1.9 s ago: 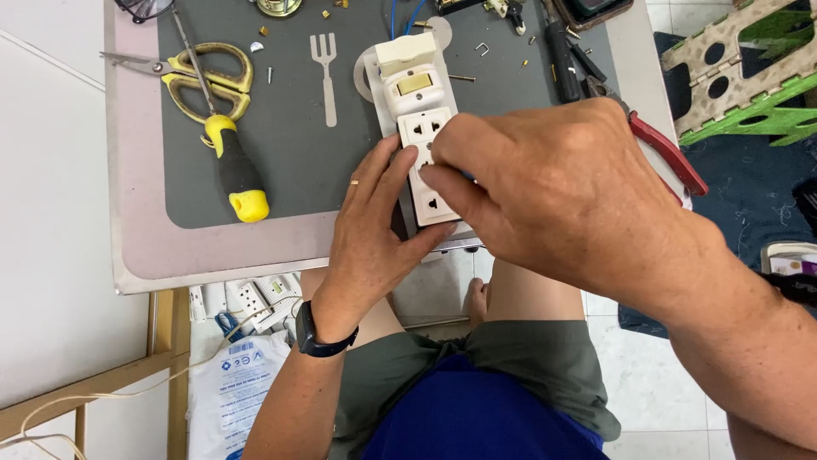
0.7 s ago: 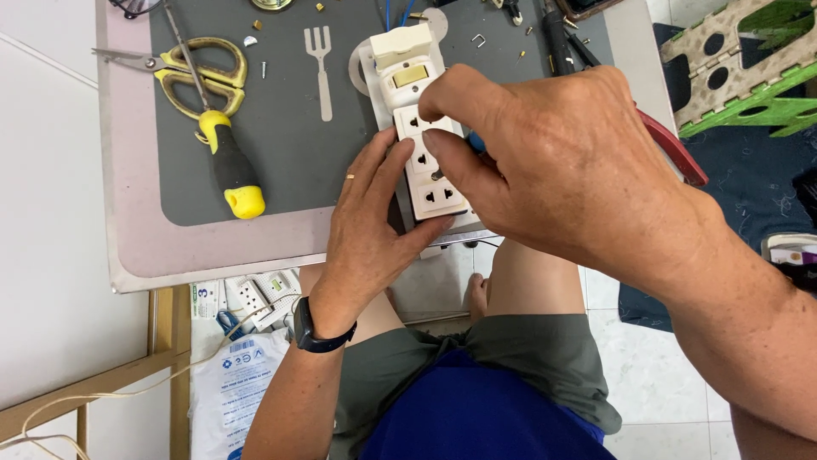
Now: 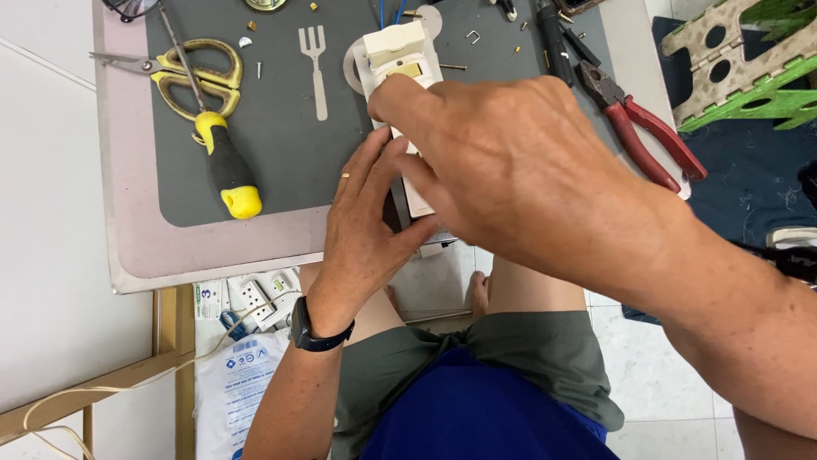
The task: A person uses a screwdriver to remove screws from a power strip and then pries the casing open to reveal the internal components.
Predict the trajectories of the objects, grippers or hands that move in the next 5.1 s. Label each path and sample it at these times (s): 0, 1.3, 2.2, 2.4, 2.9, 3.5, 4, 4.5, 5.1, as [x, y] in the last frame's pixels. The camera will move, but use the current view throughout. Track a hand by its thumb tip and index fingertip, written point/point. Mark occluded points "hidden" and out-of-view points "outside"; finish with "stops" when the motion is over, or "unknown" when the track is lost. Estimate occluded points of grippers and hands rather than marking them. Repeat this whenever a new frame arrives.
black screwdriver with blue cap: hidden hidden hidden hidden hidden [456, 139] [422, 176] [432, 174] [435, 160]
left hand: [446, 215]/[408, 140] [447, 208]/[412, 144] [468, 199]/[444, 147] [450, 206]/[416, 155] [457, 213]/[402, 144] stops
right hand: [411, 140]/[418, 130] [377, 129]/[439, 107] [400, 147]/[375, 128] [452, 127]/[428, 118] [426, 138]/[418, 116] [432, 129]/[439, 85] [404, 117]/[441, 128] [425, 110]/[422, 110] [432, 132]/[401, 102]

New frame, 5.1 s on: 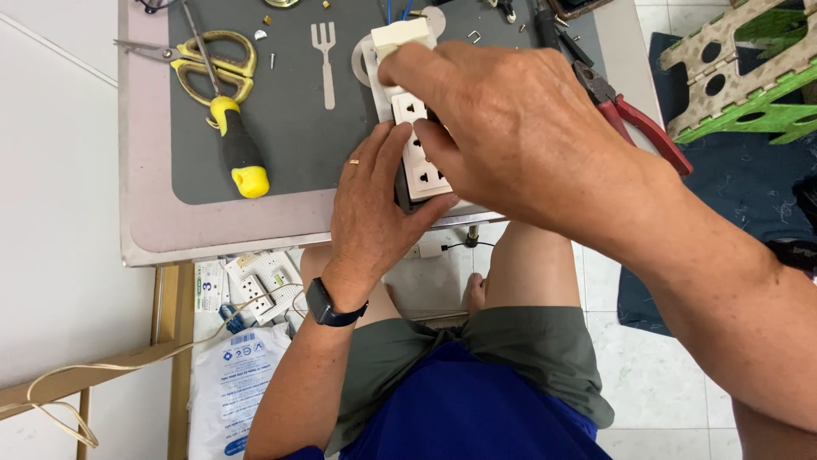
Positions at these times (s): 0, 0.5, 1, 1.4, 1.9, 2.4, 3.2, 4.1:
left hand: [456, 196]/[406, 127] [458, 194]/[409, 126] [453, 197]/[404, 129] [461, 193]/[408, 126] [465, 187]/[410, 117] [464, 186]/[414, 116] [469, 182]/[419, 117] [423, 223]/[434, 241]
right hand: [429, 108]/[402, 78] [395, 118]/[414, 82] [429, 97]/[439, 117] [424, 112]/[427, 108] [433, 93]/[408, 68] [434, 97]/[416, 74] [443, 108]/[402, 75] [417, 103]/[426, 68]

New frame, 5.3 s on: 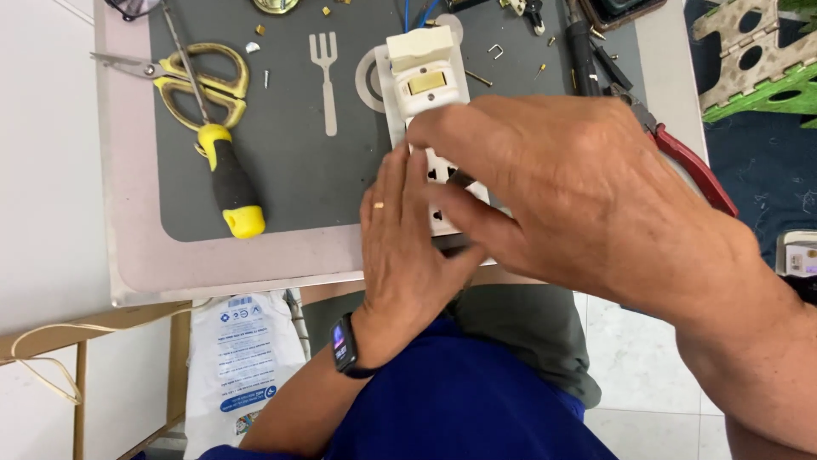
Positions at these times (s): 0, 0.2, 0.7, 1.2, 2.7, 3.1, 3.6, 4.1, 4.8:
black screwdriver with blue cap: [460, 180] [458, 177] [455, 172] [486, 121] [455, 106] [456, 110] [457, 112] [447, 133] [433, 160]
left hand: [489, 228]/[415, 153] [491, 221]/[407, 152] [492, 216]/[411, 155] [497, 219]/[411, 160] [492, 219]/[411, 160] [492, 220]/[411, 162] [478, 240]/[404, 139] [448, 255]/[429, 111] [453, 251]/[420, 112]
right hand: [447, 161]/[442, 152] [467, 160]/[440, 152] [422, 163]/[440, 128] [494, 79]/[500, 91] [441, 109]/[432, 76] [427, 113]/[433, 68] [440, 102]/[424, 71] [460, 104]/[421, 75] [424, 87]/[420, 81]

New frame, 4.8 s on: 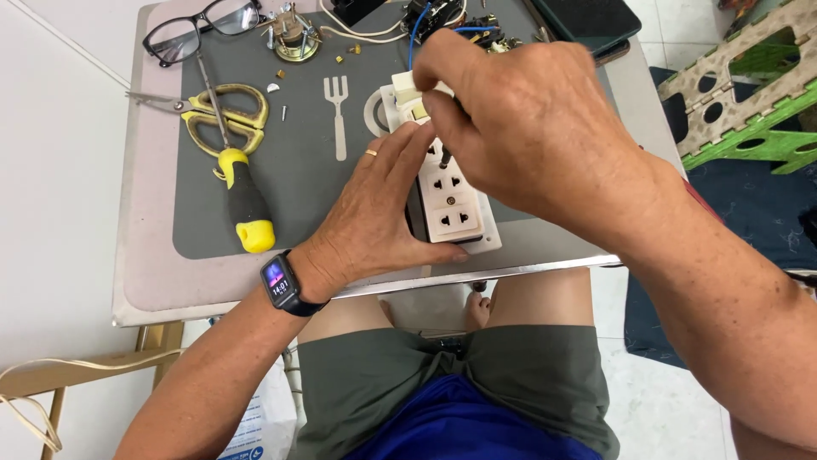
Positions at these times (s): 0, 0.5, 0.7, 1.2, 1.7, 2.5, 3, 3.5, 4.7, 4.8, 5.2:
black screwdriver with blue cap: [447, 153] hidden hidden hidden [448, 157] [459, 109] [454, 125] [446, 157] stops
left hand: [462, 260]/[430, 127] [463, 250]/[443, 136] [466, 247]/[443, 128] [462, 251]/[447, 135] [458, 253]/[442, 129] [454, 254]/[437, 127] stops
right hand: [438, 87]/[435, 81] [433, 92]/[434, 81] [444, 111]/[432, 82] [424, 111]/[438, 75] [432, 91]/[441, 70] [429, 85]/[459, 66] [429, 97]/[443, 74] [446, 99]/[428, 82] [435, 82]/[450, 78] [451, 96]/[437, 72] [445, 109]/[432, 75]

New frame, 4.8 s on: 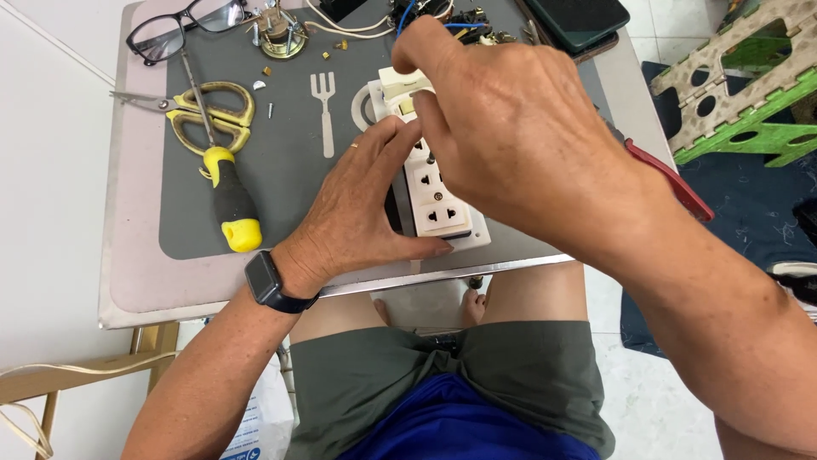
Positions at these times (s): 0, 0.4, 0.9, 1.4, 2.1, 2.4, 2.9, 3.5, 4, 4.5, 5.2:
black screwdriver with blue cap: [433, 151] [431, 154] [428, 158] [431, 150] [429, 154] [431, 147] [433, 136] [457, 117] hidden hidden [451, 103]
left hand: [446, 250]/[420, 122] [444, 251]/[418, 123] [444, 251]/[420, 122] [444, 250]/[419, 121] [444, 251]/[420, 122] [443, 251]/[418, 124] [444, 251]/[421, 122] [441, 248]/[423, 136] [442, 248]/[423, 143] [442, 245]/[423, 154] [444, 249]/[415, 158]
right hand: [431, 91]/[415, 67] [425, 105]/[410, 69] [428, 94]/[404, 69] [430, 93]/[398, 64] [437, 100]/[395, 65] [414, 85]/[416, 64] [436, 91]/[407, 63] [433, 79]/[441, 63] [437, 104]/[418, 79] [441, 117]/[411, 85] [425, 80]/[439, 68]

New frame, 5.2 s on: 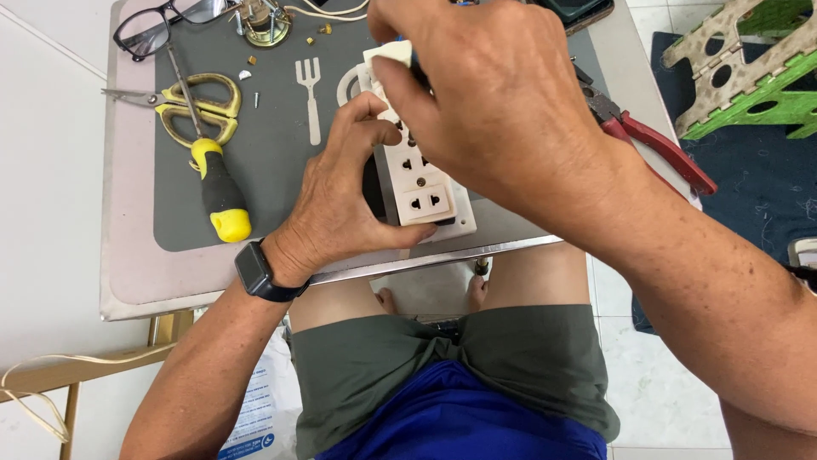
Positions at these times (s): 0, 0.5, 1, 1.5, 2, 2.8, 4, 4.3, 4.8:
black screwdriver with blue cap: [419, 79] [518, 113] [585, 135] [596, 125] [599, 125] [628, 81] [633, 78] [626, 72] [620, 84]
white three-socket cover: [416, 165] [409, 144] [284, 102] [279, 121] [286, 118] [287, 119] [283, 124] stops
small brass-toned screw: [420, 181] [410, 162] [289, 122] [292, 134] [294, 143] hidden [283, 134] stops
left hand: [430, 233]/[395, 141] [421, 212]/[384, 108] [302, 160]/[260, 72] [295, 180]/[249, 79] [302, 179]/[250, 73] [301, 173]/[288, 81] [465, 128]/[490, 113] [523, 139]/[528, 150] [261, 79]/[260, 93]

